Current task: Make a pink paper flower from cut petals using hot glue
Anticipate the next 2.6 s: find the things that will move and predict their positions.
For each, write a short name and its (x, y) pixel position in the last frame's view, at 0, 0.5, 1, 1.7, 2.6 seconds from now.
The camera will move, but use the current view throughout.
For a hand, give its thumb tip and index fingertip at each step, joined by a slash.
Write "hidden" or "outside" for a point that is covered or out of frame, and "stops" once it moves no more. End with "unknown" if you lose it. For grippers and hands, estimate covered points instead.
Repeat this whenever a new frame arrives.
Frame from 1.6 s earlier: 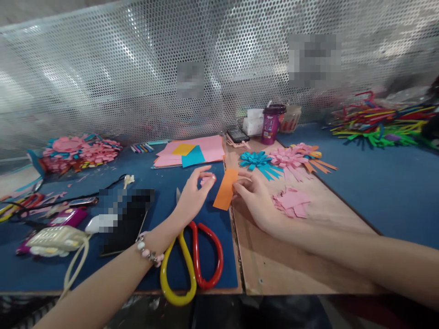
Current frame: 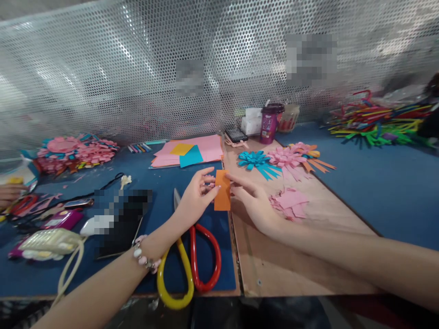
small pink paper flower: (208, 184) (208, 184) (206, 182) (207, 177) (205, 172)
orange paper strip: (222, 190) (197, 175) (188, 179) (192, 189) (193, 188)
left hand: (219, 187)/(214, 171) (200, 172)/(198, 169) (192, 176)/(191, 175) (199, 181)/(203, 178) (204, 179)/(202, 175)
right hand: (232, 187)/(224, 175) (217, 238)/(199, 240) (208, 180)/(210, 177) (209, 169)/(210, 172) (209, 166)/(210, 171)

